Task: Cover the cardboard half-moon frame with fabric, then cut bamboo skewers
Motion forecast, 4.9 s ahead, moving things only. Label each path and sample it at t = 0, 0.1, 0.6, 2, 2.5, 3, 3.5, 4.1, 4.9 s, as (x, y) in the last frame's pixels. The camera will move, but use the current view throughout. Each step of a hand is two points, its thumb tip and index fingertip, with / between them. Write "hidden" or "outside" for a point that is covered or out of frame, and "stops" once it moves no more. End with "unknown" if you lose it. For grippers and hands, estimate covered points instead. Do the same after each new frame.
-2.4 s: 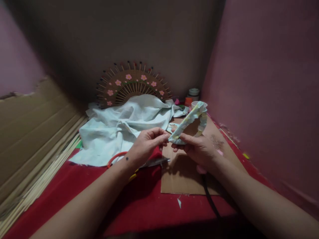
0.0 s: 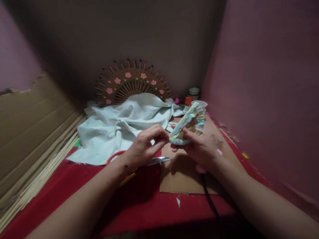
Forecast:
fabric-wrapped cardboard half-moon: (188, 125) (187, 125) (187, 126) (186, 126) (184, 123) (187, 125) (189, 124) (191, 125) (263, 108)
pink hot glue gun: (200, 167) (200, 167) (200, 167) (200, 167) (200, 167) (200, 167) (200, 167) (200, 167) (210, 147)
left hand: (167, 140)/(169, 143) (166, 139)/(168, 144) (170, 140)/(168, 139) (175, 148)/(171, 143) (171, 139)/(165, 137) (168, 138)/(166, 132) (163, 134)/(162, 135) (163, 136)/(167, 137) (211, 162)/(217, 151)
right hand: (183, 129)/(176, 128) (183, 129)/(175, 129) (182, 130)/(173, 129) (182, 130)/(175, 124) (189, 129)/(178, 127) (184, 132)/(178, 123) (182, 131)/(177, 126) (183, 131)/(180, 124) (238, 111)/(244, 95)

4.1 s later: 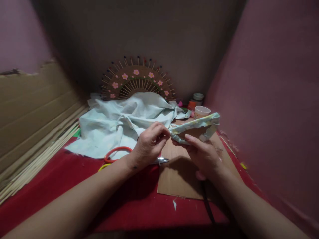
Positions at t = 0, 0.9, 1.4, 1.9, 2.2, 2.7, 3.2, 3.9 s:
fabric-wrapped cardboard half-moon: (195, 129) (270, 121) (237, 107) (207, 119) stops
pink hot glue gun: (200, 175) (211, 153) (158, 104) (161, 122) (163, 126) stops
left hand: (166, 137)/(171, 138) (210, 168)/(217, 158) (169, 127)/(165, 128) (168, 137)/(162, 145) (168, 138)/(170, 139) (169, 138)/(178, 124) (167, 138)/(171, 125) (169, 137)/(175, 124)
right hand: (187, 134)/(185, 127) (245, 121)/(252, 107) (223, 110)/(224, 103) (197, 124)/(195, 120) (197, 128)/(195, 123) (199, 127)/(197, 123) (199, 128)/(195, 125) (199, 128)/(192, 127)

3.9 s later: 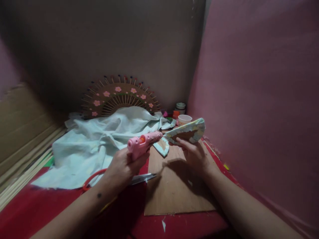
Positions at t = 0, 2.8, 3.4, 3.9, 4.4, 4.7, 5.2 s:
fabric-wrapped cardboard half-moon: (186, 132) (180, 136) (175, 142) (173, 144) stops
pink hot glue gun: (143, 143) (204, 157) stops
left hand: (151, 152)/(156, 138) (155, 148)/(153, 147) (157, 158)/(156, 154) (159, 161)/(154, 158) (159, 162)/(158, 155) (159, 162)/(157, 154) (163, 164)/(156, 153)
right hand: (179, 139)/(173, 138) (175, 142)/(169, 142) (170, 152)/(166, 152) (168, 155)/(164, 153) (169, 154)/(164, 148) stops

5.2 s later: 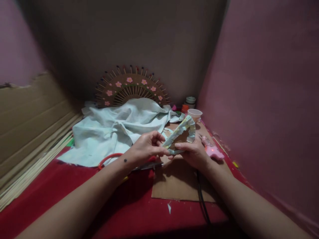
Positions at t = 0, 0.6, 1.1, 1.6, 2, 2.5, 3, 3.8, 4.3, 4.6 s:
fabric-wrapped cardboard half-moon: (180, 136) (181, 135) (181, 135) (182, 134) (177, 135) (175, 139) (175, 140) (173, 142) (173, 144) (172, 140)
left hand: (171, 153)/(165, 142) (164, 146)/(161, 147) (167, 147)/(163, 148) (168, 145)/(164, 143) (164, 149)/(159, 147) (162, 152)/(158, 149) (162, 151)/(157, 148) (160, 150)/(156, 148) (161, 150)/(156, 148) (158, 146)/(154, 145)
right hand: (176, 145)/(173, 138) (178, 144)/(174, 140) (177, 145)/(173, 140) (179, 141)/(174, 138) (183, 136)/(175, 131) (179, 134)/(177, 131) (181, 134)/(180, 134) (189, 127)/(181, 128) (185, 130)/(181, 131) (189, 126)/(184, 128)

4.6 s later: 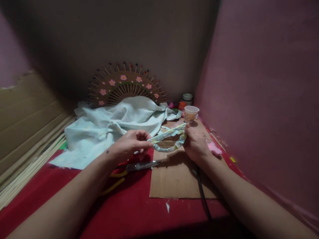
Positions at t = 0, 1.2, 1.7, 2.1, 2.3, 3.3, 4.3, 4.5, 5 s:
left hand: (155, 146)/(151, 144) (154, 144)/(149, 141) (154, 139)/(154, 138) (153, 137)/(152, 137) (155, 138)/(157, 136) (163, 141)/(162, 138) (153, 136)/(154, 138) (153, 136)/(154, 138) (157, 137)/(157, 144)
right hand: (185, 124)/(180, 126) (177, 131)/(171, 130) (178, 129)/(172, 129) (172, 144)/(165, 134) (171, 141)/(166, 135) (171, 138)/(165, 136) (171, 139)/(167, 129) (171, 140)/(166, 131) (175, 136)/(172, 123)

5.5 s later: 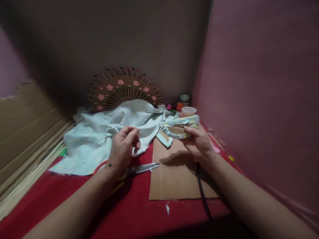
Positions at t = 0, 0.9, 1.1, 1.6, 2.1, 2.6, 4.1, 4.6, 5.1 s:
fabric-wrapped cardboard half-moon: (179, 127) (215, 127) (217, 124) (176, 125) (176, 130) stops
pink hot glue gun: (215, 149) (204, 141) (171, 133) (152, 132) (158, 136) (160, 138) (157, 136) stops
left hand: (140, 130)/(139, 133) (198, 146)/(197, 134) (168, 141)/(170, 128) (161, 145)/(163, 137) (161, 147)/(166, 133) (161, 149)/(166, 136) (162, 147)/(166, 131) (164, 148)/(167, 134) (161, 147)/(165, 134)
right hand: (184, 128)/(182, 118) (224, 128)/(227, 120) (227, 130)/(227, 115) (178, 133)/(177, 120) (175, 138)/(173, 126) (176, 139)/(175, 127) (177, 139)/(176, 128) stops

